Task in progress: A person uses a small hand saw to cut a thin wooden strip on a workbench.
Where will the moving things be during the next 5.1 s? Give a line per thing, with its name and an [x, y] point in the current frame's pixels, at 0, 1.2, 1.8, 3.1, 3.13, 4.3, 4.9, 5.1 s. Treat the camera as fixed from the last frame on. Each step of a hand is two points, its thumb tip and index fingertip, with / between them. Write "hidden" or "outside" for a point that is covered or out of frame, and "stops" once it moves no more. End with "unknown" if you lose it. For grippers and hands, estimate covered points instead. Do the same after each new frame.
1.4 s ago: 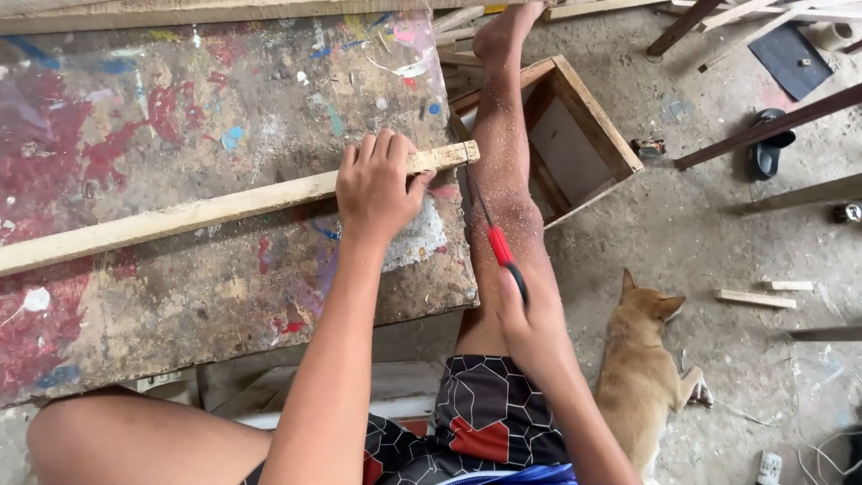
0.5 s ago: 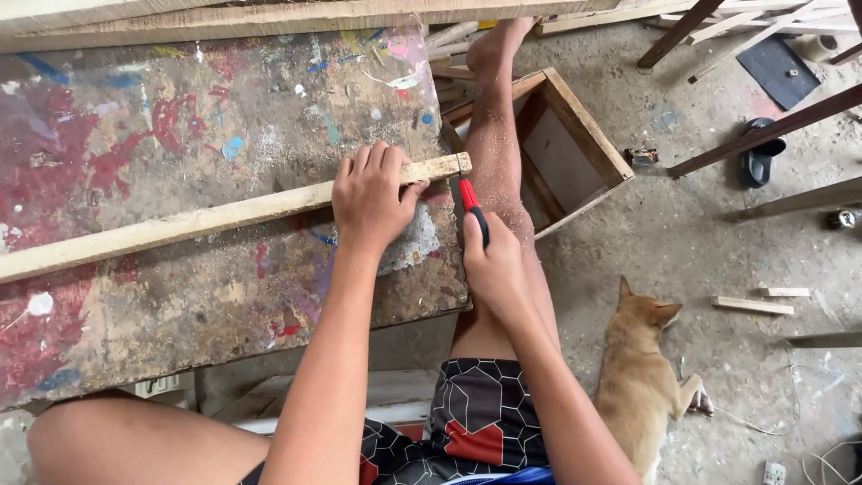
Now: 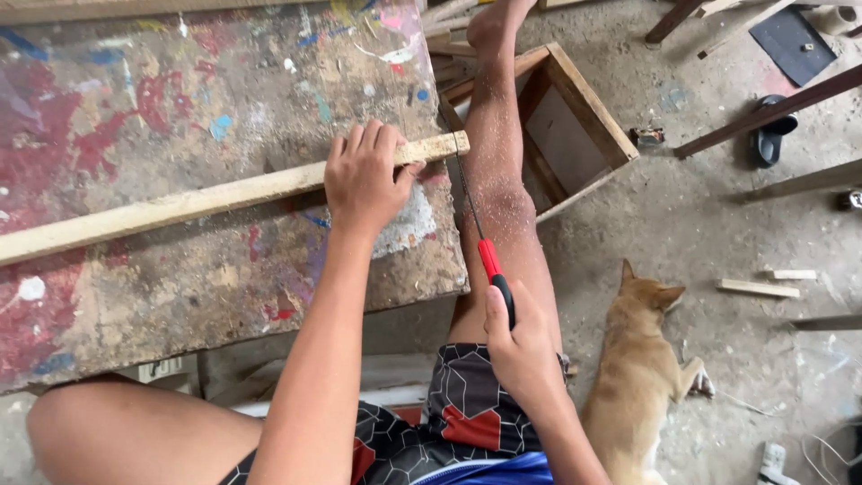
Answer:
small hand saw with red and black handle: [482, 241] [497, 265] [467, 186] [469, 193] [469, 191] [477, 191] [486, 237] [473, 210]
long thin pale wooden strip: [236, 194] [222, 189] [194, 199] [179, 188] [178, 187] [195, 194] [203, 191] [216, 191]
right hand: [493, 289]/[488, 318] [517, 330]/[513, 350] [476, 224]/[476, 257] [470, 234]/[475, 247] [472, 232]/[475, 246] [499, 224]/[483, 245] [501, 289]/[494, 316] [481, 247]/[478, 282]

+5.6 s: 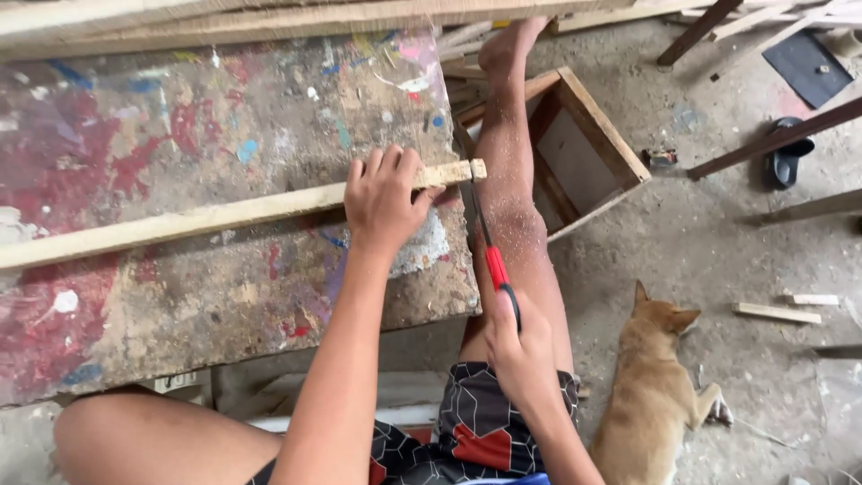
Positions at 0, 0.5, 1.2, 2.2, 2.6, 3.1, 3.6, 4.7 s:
small hand saw with red and black handle: [490, 249] [500, 272] [499, 278] [496, 257] [497, 261] [483, 234] [482, 226] [543, 206]
long thin pale wooden strip: [242, 212] [251, 211] [254, 207] [237, 214] [222, 215] [223, 220] [193, 226] [146, 241]
left hand: [445, 190]/[415, 165] [442, 186]/[414, 161] [441, 181]/[413, 163] [440, 187]/[412, 165] [441, 185]/[412, 163] [440, 188]/[414, 164] [440, 190]/[414, 162] [289, 250]/[270, 205]
right hand: [500, 293]/[502, 329] [512, 325]/[514, 355] [510, 332]/[515, 365] [510, 302]/[514, 347] [511, 315]/[511, 342] [493, 272]/[494, 309] [495, 262]/[496, 298] [561, 291]/[538, 308]

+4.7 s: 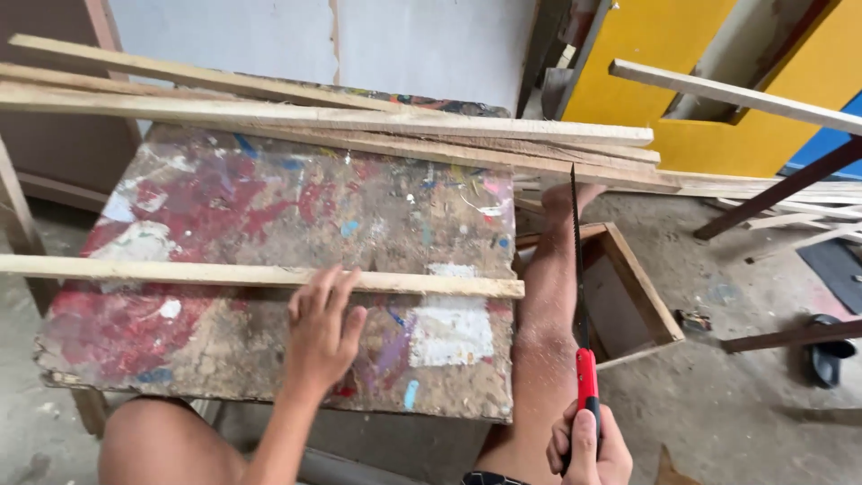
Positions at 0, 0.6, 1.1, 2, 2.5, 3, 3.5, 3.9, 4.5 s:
small hand saw with red and black handle: [582, 330] [531, 349] [531, 347] [534, 382] [543, 378] [535, 378] [532, 377] [531, 374] [537, 337]
long thin pale wooden strip: [263, 275] [267, 274] [289, 275] [308, 297] [317, 290] [322, 292] [320, 290] [324, 286] [330, 272]
left hand: [364, 310]/[356, 271] [437, 315]/[435, 274] [452, 288]/[459, 282] [471, 324]/[469, 316] [482, 316]/[475, 295] [498, 316]/[481, 297] [499, 312]/[492, 293] [498, 306]/[489, 292] [503, 297]/[494, 274]
right hand: [588, 409]/[563, 421] [532, 407]/[527, 433] [538, 409]/[537, 436] [541, 449]/[535, 457] [550, 439]/[532, 440] [542, 439]/[526, 451] [538, 438]/[527, 453] [536, 432]/[530, 454] [544, 391]/[546, 363]

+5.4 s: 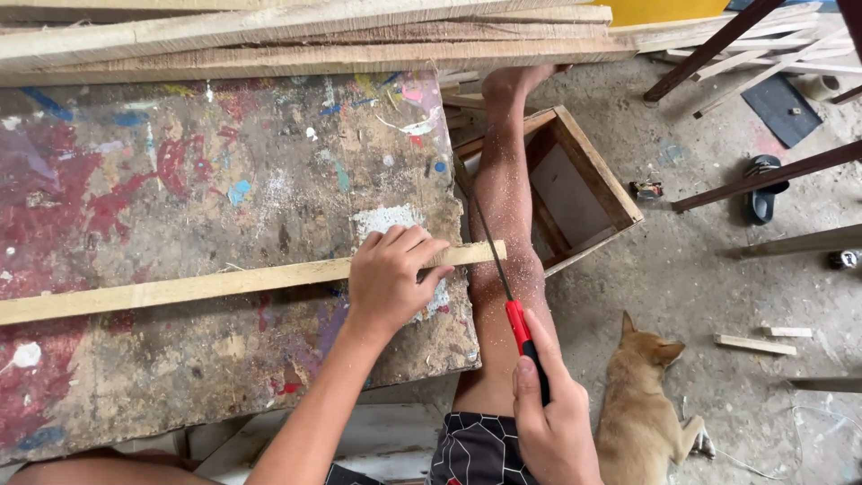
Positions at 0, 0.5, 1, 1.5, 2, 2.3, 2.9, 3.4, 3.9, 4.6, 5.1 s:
small hand saw with red and black handle: [508, 294] [504, 310] [493, 308] [493, 306] [489, 303] [489, 305] [503, 300] [502, 306] [499, 310] [498, 312] [490, 287]
long thin pale wooden strip: [253, 279] [267, 289] [262, 293] [260, 291] [253, 289] [244, 293] [254, 284] [263, 281] [267, 279] [269, 279] [297, 279]
left hand: [452, 269]/[447, 248] [453, 274]/[450, 263] [449, 272]/[453, 267] [452, 272]/[452, 263] [448, 272]/[448, 258] [447, 274]/[448, 261] [457, 266]/[452, 248] [459, 267]/[446, 243] [451, 266]/[441, 245] stops
right hand: [523, 362]/[525, 311] [517, 381]/[522, 330] [506, 378]/[512, 329] [504, 377]/[514, 331] [494, 366]/[502, 322] [500, 371]/[512, 324] [515, 368]/[521, 320] [513, 373]/[520, 326] [513, 379]/[518, 330] [509, 380]/[515, 329] [500, 337]/[503, 296]

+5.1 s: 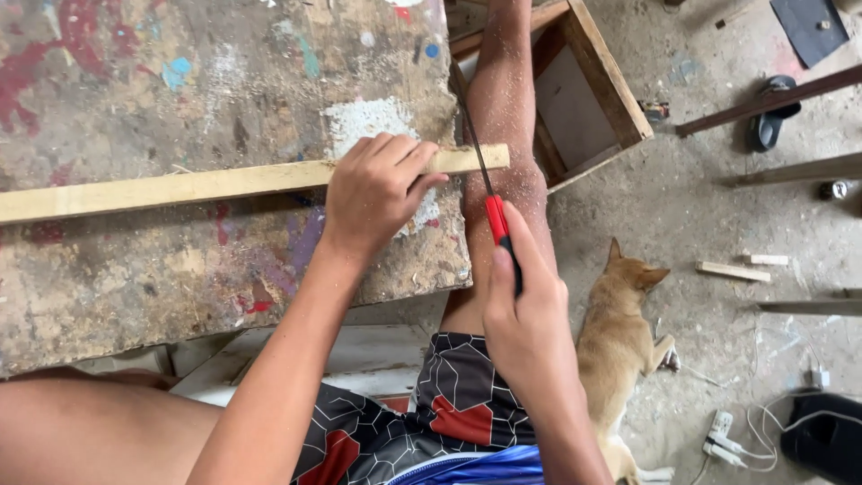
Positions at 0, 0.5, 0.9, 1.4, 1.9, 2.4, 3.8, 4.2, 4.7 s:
small hand saw with red and black handle: [490, 193] [490, 191] [509, 123] [504, 213] [495, 217] [535, 163] [568, 168] [504, 226] [494, 208]
long thin pale wooden strip: [255, 181] [251, 181] [250, 181] [251, 182] [271, 181] [257, 177] [239, 181] [243, 184] [235, 185]
right hand: [500, 251]/[504, 205] [500, 247]/[495, 195] [507, 172]/[505, 127] [519, 281]/[523, 226] [507, 287]/[509, 232] [539, 244]/[556, 179] [565, 241]/[588, 163] [513, 299]/[520, 243] [501, 273]/[507, 222]

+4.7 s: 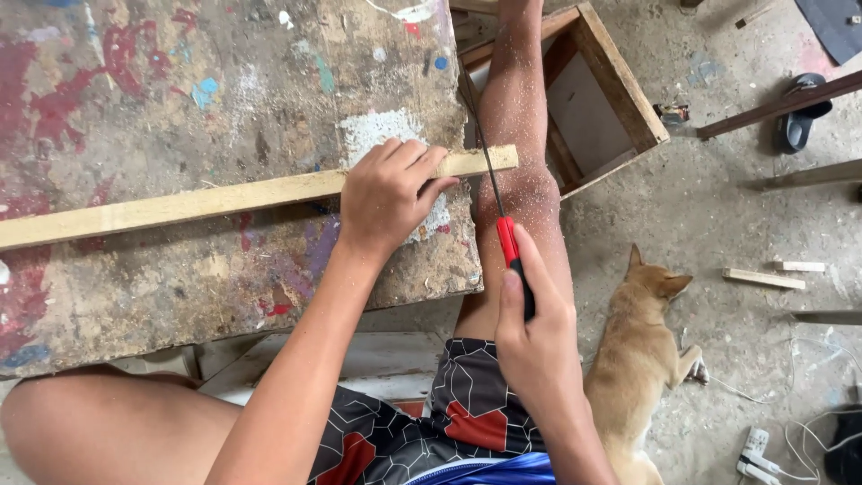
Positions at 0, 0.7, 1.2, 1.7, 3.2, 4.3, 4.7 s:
small hand saw with red and black handle: [501, 212] [496, 191] [522, 207] [513, 227] [505, 206] [516, 245] [513, 229]
long thin pale wooden strip: [259, 194] [240, 197] [242, 197] [247, 195] [234, 198] [225, 195] [220, 194]
right hand: [509, 275]/[514, 226] [502, 248]/[508, 202] [528, 279]/[541, 223] [524, 298]/[533, 252] [514, 270]/[520, 224] [525, 318]/[534, 271] [523, 303]/[527, 253]

